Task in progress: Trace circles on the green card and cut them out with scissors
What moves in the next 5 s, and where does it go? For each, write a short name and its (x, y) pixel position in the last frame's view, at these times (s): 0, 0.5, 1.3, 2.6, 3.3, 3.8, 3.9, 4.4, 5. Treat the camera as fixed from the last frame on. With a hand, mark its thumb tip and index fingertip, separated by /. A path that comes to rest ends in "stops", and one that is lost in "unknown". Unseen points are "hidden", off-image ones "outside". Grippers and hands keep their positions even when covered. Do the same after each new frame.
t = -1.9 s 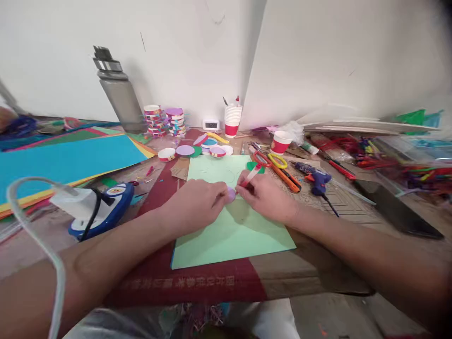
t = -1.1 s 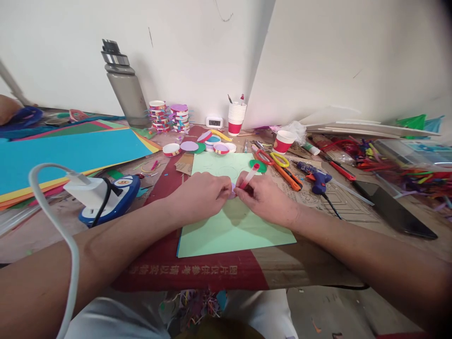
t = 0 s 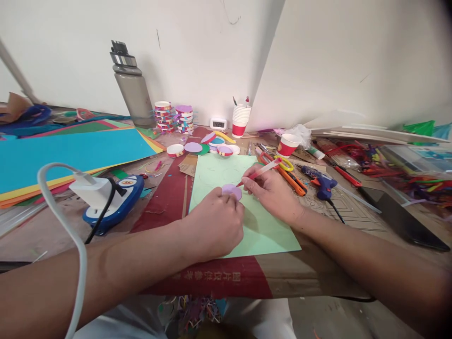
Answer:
red and white pen: (258, 172) (250, 170) (240, 172) (234, 178) (256, 172) (257, 172) (256, 174) (256, 178) (244, 185)
left hand: (239, 222)/(233, 215) (254, 225)/(238, 210) (266, 255)/(246, 216) (259, 253)/(242, 220) (262, 245)/(244, 220) (230, 183)/(232, 188) (227, 183)/(228, 186) (226, 190)/(228, 190) (225, 189)/(226, 189)
right hand: (242, 179)/(243, 184) (234, 179)/(235, 182) (226, 182)/(227, 189) (224, 190)/(227, 194) (239, 181)/(240, 187) (240, 182)/(240, 186) (240, 182)/(241, 187) (239, 184)/(239, 186) (226, 196)/(228, 201)

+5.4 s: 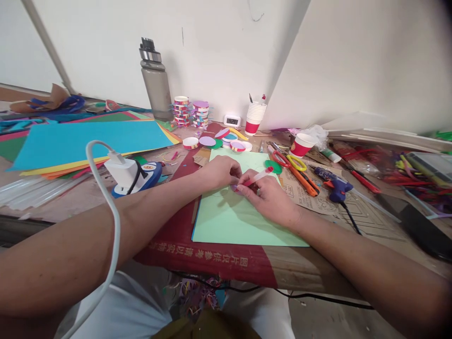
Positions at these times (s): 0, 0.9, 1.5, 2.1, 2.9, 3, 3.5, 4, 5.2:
red and white pen: (255, 178) (262, 177) (299, 155) (306, 149) (311, 146) (311, 145) (303, 149) stops
purple and green paper disc: (237, 186) (240, 188) (242, 186) (251, 185) (274, 191) (274, 189) stops
left hand: (236, 182)/(237, 182) (239, 184)/(239, 183) (239, 181)/(238, 181) (250, 187)/(248, 190) (264, 186)/(273, 191) (260, 195)/(275, 198) (258, 201)/(276, 198) (275, 268)/(271, 264) (266, 254)/(270, 253)
right hand: (238, 187)/(240, 193) (244, 186)/(249, 194) (275, 158)/(279, 165) (283, 149)/(285, 157) (290, 146)/(290, 152) (288, 147)/(290, 152) (282, 151)/(282, 158) (277, 153)/(277, 162) (281, 154)/(277, 161)

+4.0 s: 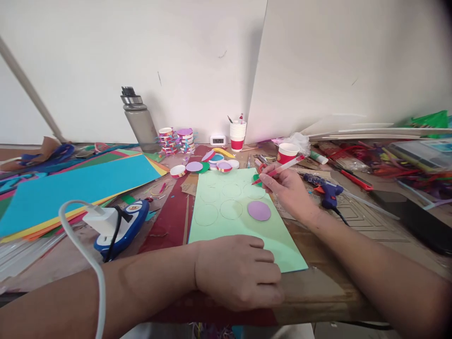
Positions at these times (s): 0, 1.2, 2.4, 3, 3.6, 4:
red and white pen: (279, 169) (282, 169) (274, 177) (279, 171) stops
left hand: (276, 306)/(272, 299) (265, 289)/(270, 286) (268, 246)/(276, 239) (241, 202)/(256, 205) (240, 194)/(248, 197) (246, 193)/(253, 197)
right hand: (259, 174)/(262, 181) (263, 174)/(262, 181) (257, 183)/(258, 193) (259, 179)/(259, 186) stops

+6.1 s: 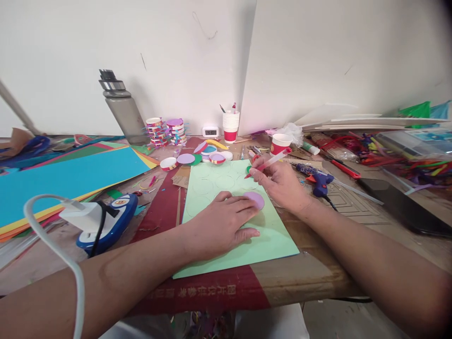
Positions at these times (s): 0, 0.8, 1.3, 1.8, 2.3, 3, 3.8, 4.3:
red and white pen: (267, 163) (264, 166) (265, 165) (266, 164) (267, 162) (268, 162) (264, 166) (259, 169)
purple and green paper disc: (253, 201) (253, 200) (253, 211) (253, 219) (244, 199) (246, 202) (252, 201) (251, 201)
left hand: (260, 234)/(262, 213) (271, 253)/(262, 215) (259, 237)/(264, 227) (260, 234)/(262, 230) (239, 189)/(243, 193) (250, 212)/(249, 212) (256, 227)/(255, 217) (270, 260)/(267, 226)

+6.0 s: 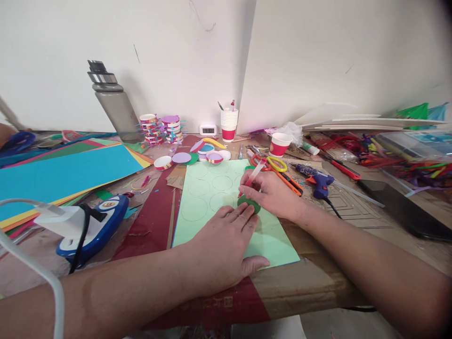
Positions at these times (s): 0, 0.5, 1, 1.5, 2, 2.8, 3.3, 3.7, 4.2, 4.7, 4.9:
red and white pen: (252, 178) (256, 172) (253, 176) (261, 168) (262, 168) (269, 160) (258, 171) (252, 179) (251, 179) (252, 178) (254, 176)
right hand: (241, 189)/(244, 195) (244, 180)/(245, 187) (241, 188)/(244, 193) (248, 175)/(248, 183) (249, 175)/(249, 183) (252, 172)/(252, 181) (247, 179)/(249, 185) (242, 190)/(245, 196) (242, 192)/(245, 196) (244, 188)/(247, 194) (245, 186)/(247, 191)

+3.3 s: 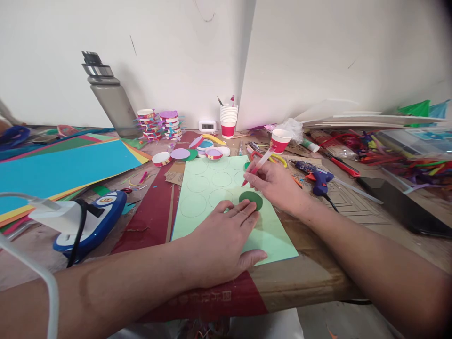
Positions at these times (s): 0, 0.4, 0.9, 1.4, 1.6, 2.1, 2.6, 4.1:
red and white pen: (258, 168) (251, 176) (250, 176) (252, 174) (253, 172) (255, 169) (258, 169) (279, 182)
right hand: (246, 175)/(248, 182) (241, 187)/(244, 192) (241, 188)/(244, 193) (243, 184)/(246, 190) (244, 183)/(246, 188) (249, 179)/(252, 184) (252, 179)/(253, 185) (267, 190)/(271, 198)

